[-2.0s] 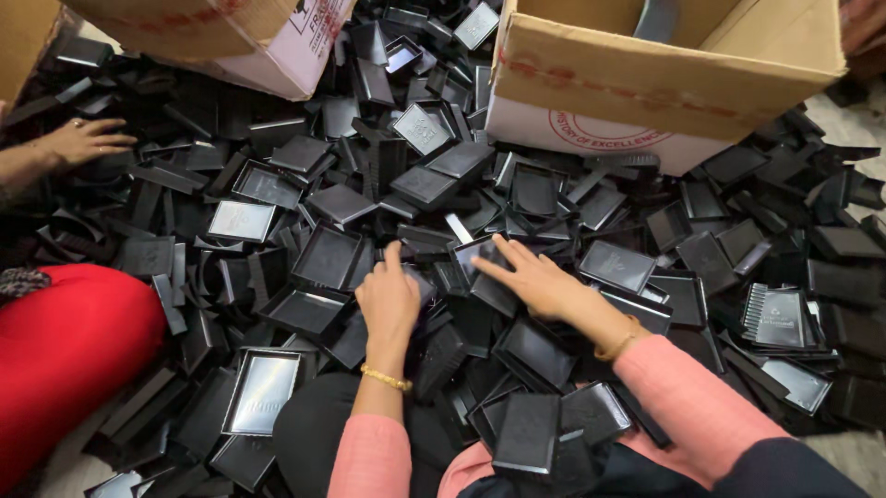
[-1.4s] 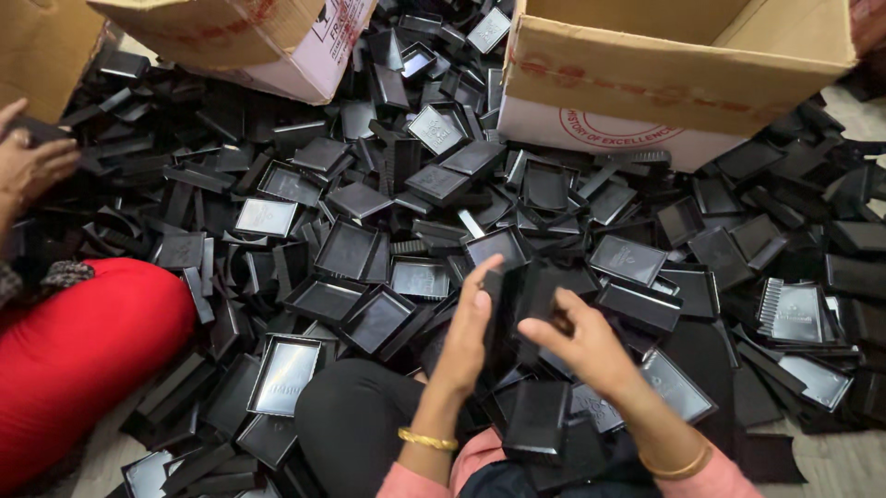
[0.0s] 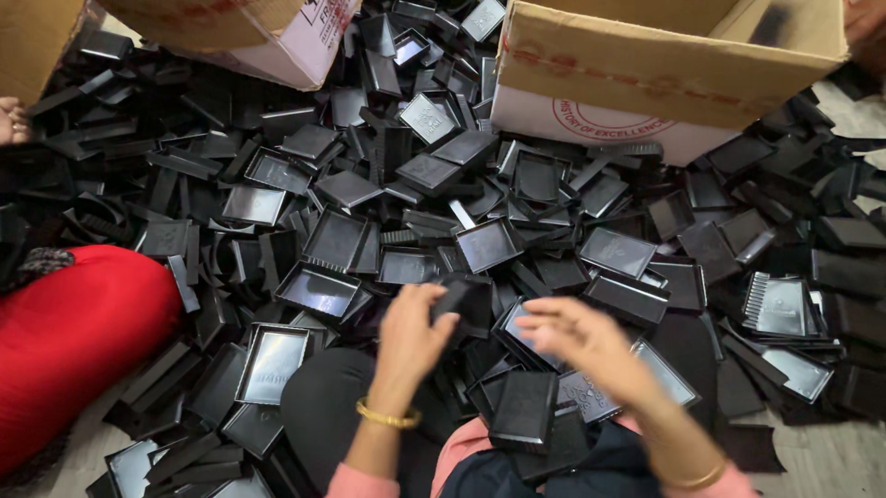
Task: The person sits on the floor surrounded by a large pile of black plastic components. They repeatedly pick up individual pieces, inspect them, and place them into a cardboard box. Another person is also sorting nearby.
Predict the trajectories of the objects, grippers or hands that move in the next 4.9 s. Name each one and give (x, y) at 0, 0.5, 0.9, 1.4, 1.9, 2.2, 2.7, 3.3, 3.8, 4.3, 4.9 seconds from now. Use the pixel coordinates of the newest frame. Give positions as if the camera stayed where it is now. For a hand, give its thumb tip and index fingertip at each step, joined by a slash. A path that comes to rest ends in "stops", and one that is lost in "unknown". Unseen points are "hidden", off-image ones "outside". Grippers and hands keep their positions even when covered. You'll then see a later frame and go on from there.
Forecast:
black ribbed plastic case half: (464, 302) (511, 308) (511, 365) (516, 360) (516, 360) (519, 364) (526, 380) hidden hidden hidden hidden
black plastic case half: (523, 329) (562, 323) (543, 362) (535, 364) (540, 360) (541, 362) (523, 400) hidden hidden hidden hidden
black ribbed plastic case half: hidden hidden hidden hidden hidden hidden hidden (440, 321) (447, 306) (473, 326) (536, 374)
black plastic case half: hidden hidden hidden hidden hidden hidden hidden hidden (624, 312) (601, 367) (549, 376)
left hand: (454, 320)/(439, 296) (494, 334)/(496, 317) (481, 320)/(485, 288) (496, 330)/(496, 288) (483, 318)/(525, 300) (484, 321)/(525, 302) (488, 323)/(490, 336) (455, 330)/(445, 322) (443, 322)/(436, 300) (441, 319)/(464, 284) (515, 334)/(528, 312)
right hand: (542, 331)/(531, 298) (569, 341)/(562, 308) (548, 389)/(524, 341) (536, 405)/(530, 338) (538, 410)/(552, 336) (537, 410)/(554, 337) (544, 415)/(521, 377) (710, 165)/(675, 151) (625, 336)/(625, 304) (601, 408)/(618, 376) (561, 395)/(548, 354)

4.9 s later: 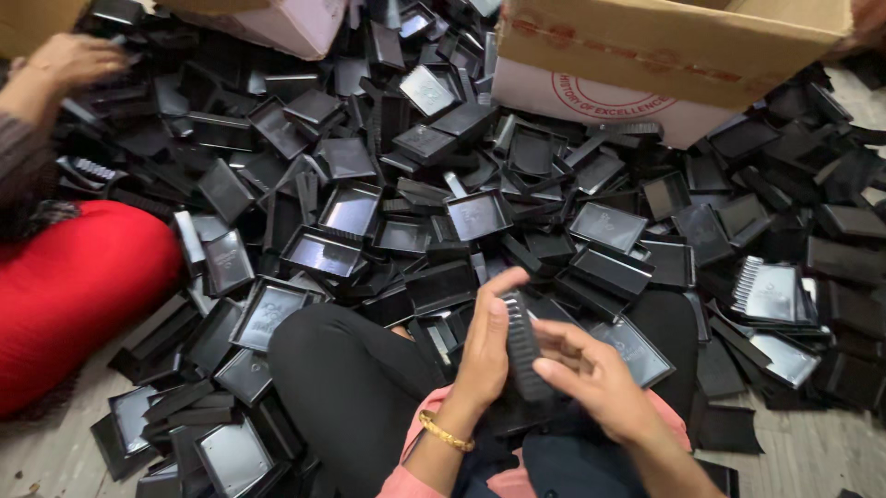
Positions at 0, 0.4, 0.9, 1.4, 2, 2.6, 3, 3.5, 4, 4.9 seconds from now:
black ribbed plastic case half: (519, 343) (521, 325) hidden hidden hidden hidden hidden hidden hidden hidden
black ribbed plastic case half: hidden hidden hidden (419, 266) (464, 295) (504, 354) (488, 335) hidden hidden hidden
black plastic case half: hidden hidden hidden (511, 257) (496, 322) (515, 353) (489, 357) hidden hidden hidden
black ribbed plastic case half: hidden hidden hidden hidden hidden hidden hidden hidden (465, 294) (503, 334)
black plastic case half: hidden hidden hidden hidden hidden hidden hidden hidden (596, 337) (522, 346)
left hand: (498, 301)/(514, 283) (469, 281)/(462, 305) (452, 242)/(435, 224) (399, 246)/(393, 234) (461, 276)/(462, 245) (467, 289)/(490, 300) (425, 287)/(446, 306) (498, 334)/(486, 317) (464, 305)/(443, 292) (477, 297)/(509, 285)
right hand: (543, 366)/(534, 327) (537, 351)/(548, 324) (496, 199)/(516, 168) (499, 267)/(517, 250) (497, 352)/(509, 298) (507, 349)/(492, 325) (499, 366)/(514, 338) (592, 269)/(593, 249) (586, 361)/(603, 321) (514, 388)/(525, 323)

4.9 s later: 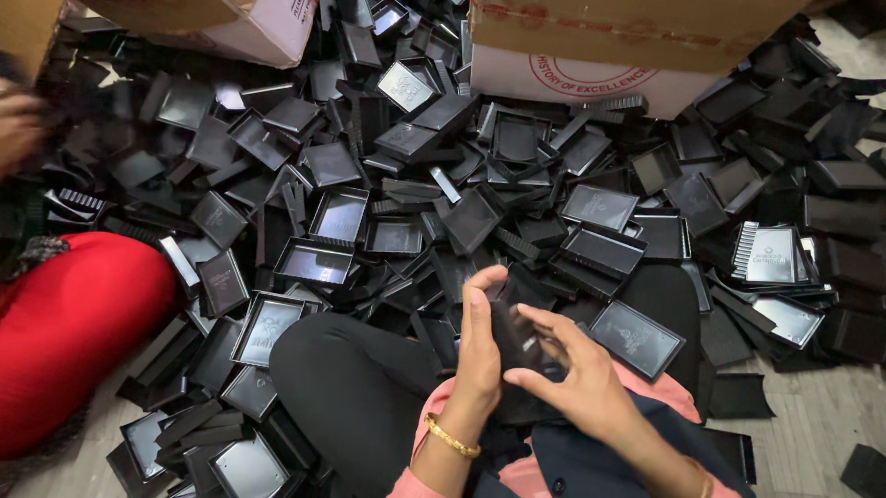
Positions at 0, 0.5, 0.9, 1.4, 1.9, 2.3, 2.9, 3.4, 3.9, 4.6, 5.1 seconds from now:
black ribbed plastic case half: (501, 325) (484, 334) hidden hidden hidden hidden hidden hidden hidden hidden hidden
black plastic case half: (521, 335) (483, 356) hidden hidden hidden hidden hidden hidden hidden hidden hidden
black ribbed plastic case half: hidden hidden (466, 286) (472, 306) (499, 322) (518, 314) (500, 350) hidden hidden hidden hidden
black plastic case half: hidden hidden hidden (522, 306) (525, 320) (529, 316) (496, 370) hidden hidden hidden hidden
black plastic case half: hidden hidden hidden (480, 234) (480, 234) (480, 234) (480, 234) (484, 236) (420, 278) (467, 299) (471, 323)
black ribbed plastic case half: hidden hidden hidden hidden hidden hidden hidden hidden (526, 280) (493, 293) (482, 303)
left hand: (471, 291)/(503, 275) (426, 291)/(448, 306) (492, 340)/(482, 318) (487, 312)/(482, 294) (476, 295)/(497, 273) (493, 301)/(506, 273) (449, 304)/(463, 324) (475, 227)/(458, 209) (418, 282)/(408, 242) (438, 263)/(464, 256) (442, 258)/(461, 274)
right hand: (516, 377)/(523, 312) (507, 364)/(525, 338) (556, 244)/(564, 199) (548, 315)/(546, 267) (526, 344)/(540, 285) (518, 356)/(529, 304) (513, 394)/(510, 367) (647, 116)/(611, 110) (539, 282)/(518, 259) (496, 313)/(501, 266) (497, 323)/(495, 327)

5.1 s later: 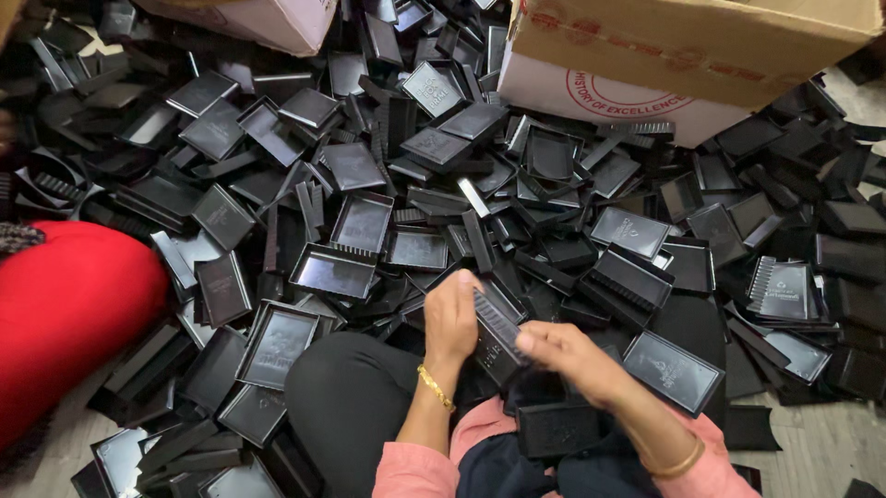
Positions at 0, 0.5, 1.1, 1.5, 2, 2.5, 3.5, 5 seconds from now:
black plastic case half: (491, 346) (652, 76) hidden hidden hidden hidden hidden hidden
black ribbed plastic case half: (498, 324) (652, 66) hidden hidden hidden hidden hidden hidden
black ribbed plastic case half: hidden hidden (411, 243) (447, 266) (446, 271) hidden hidden hidden
black plastic case half: hidden hidden (475, 248) (462, 258) (447, 293) hidden hidden hidden
black plastic case half: hidden hidden hidden hidden hidden (412, 249) (465, 288) (468, 292)
left hand: (461, 274)/(476, 291) (417, 234)/(394, 221) (374, 231)/(355, 202) (411, 224)/(440, 201) (386, 229)/(415, 253) (450, 276)/(440, 278) (435, 235)/(445, 218) (419, 242)/(440, 261)
right hand: (513, 345)/(508, 348) (639, 146)/(621, 155) (462, 269)/(485, 234) (466, 299)/(472, 254) (474, 316)/(484, 287) (604, 83)/(597, 80) (465, 305)/(475, 260) (481, 323)/(475, 291)

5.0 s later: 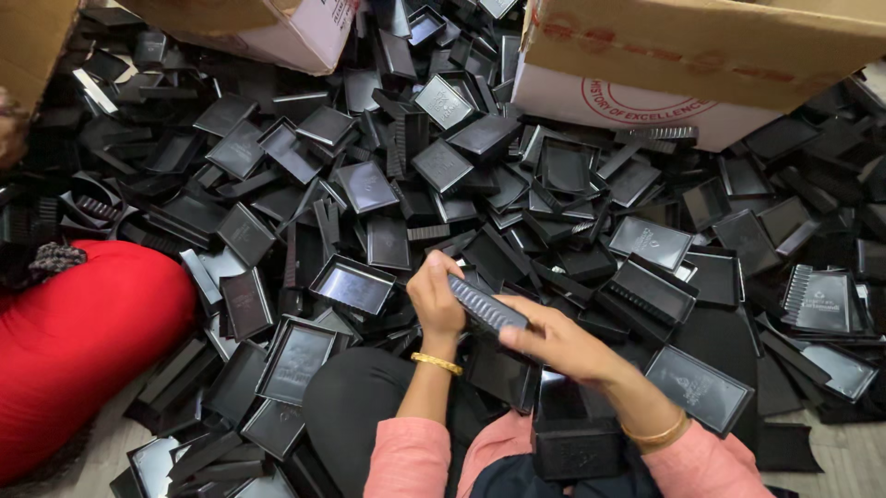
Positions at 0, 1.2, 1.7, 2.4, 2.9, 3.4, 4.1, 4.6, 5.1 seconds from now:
black ribbed plastic case: hidden (501, 296) (529, 248) hidden hidden hidden hidden hidden hidden
black plastic case half: hidden hidden hidden (622, 270) (628, 290) (678, 285) (621, 321) (594, 336) (568, 378)
black ribbed plastic case half: hidden hidden hidden hidden hidden hidden (540, 331) (545, 346) (556, 379)
left hand: (435, 255)/(457, 273) (471, 254)/(493, 254) (468, 210)/(461, 219) (443, 266)/(437, 246) (482, 134)/(449, 115) (501, 249)/(484, 193) (542, 335)/(532, 298) (540, 333)/(535, 299) (515, 320)/(546, 316)
right hand: (499, 336)/(492, 302) (510, 325)/(504, 290) (548, 258)/(565, 245) (622, 307)/(618, 241) (651, 283)/(626, 265) (715, 275)/(656, 270) (625, 349)/(632, 284) (582, 375)/(604, 310) (569, 402)/(557, 350)

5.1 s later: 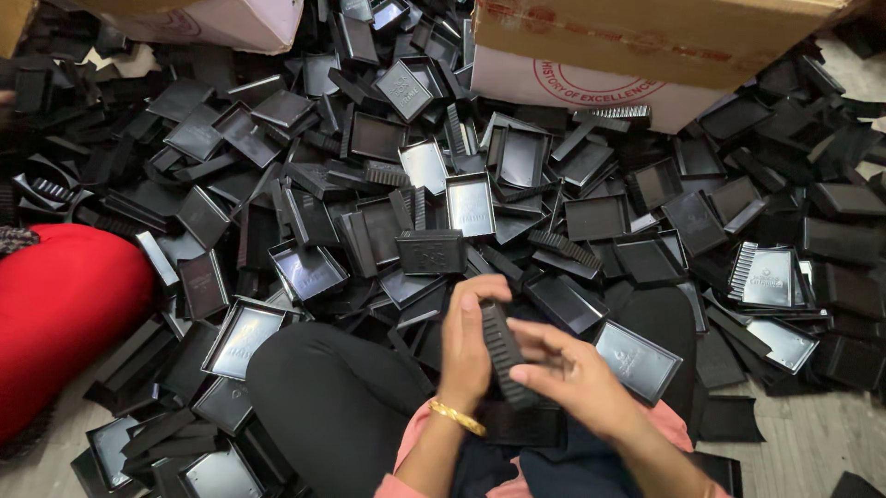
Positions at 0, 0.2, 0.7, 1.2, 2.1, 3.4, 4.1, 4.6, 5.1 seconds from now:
black plastic case half: (515, 353) (482, 365) (634, 1) hidden hidden hidden hidden hidden hidden
black ribbed plastic case half: (504, 354) (486, 344) outside hidden hidden hidden hidden hidden hidden
black ribbed plastic case half: (431, 252) (431, 252) (430, 236) (391, 282) (475, 314) hidden hidden hidden hidden
black plastic case half: hidden hidden hidden (478, 263) (475, 335) hidden hidden hidden hidden
black ribbed plastic case half: hidden hidden hidden hidden hidden (486, 320) (496, 304) (488, 313) outside
black plastic case half: hidden hidden hidden hidden hidden (510, 301) (510, 303) (484, 335) outside
left hand: (461, 296)/(495, 293) (425, 293)/(458, 315) (448, 247)/(441, 214) (368, 279)/(372, 252) (421, 264)/(438, 281) (439, 268)/(473, 250) (458, 278)/(494, 256) (427, 271)/(450, 286) (425, 204)/(382, 185)
right hand: (516, 376)/(510, 327) (511, 391)/(512, 354) (613, 134)/(603, 123) (485, 284)/(499, 266) (491, 364)/(507, 339) (506, 318)/(533, 309) (503, 338)/(526, 287) (507, 366)/(520, 332) (715, 140)/(682, 135)

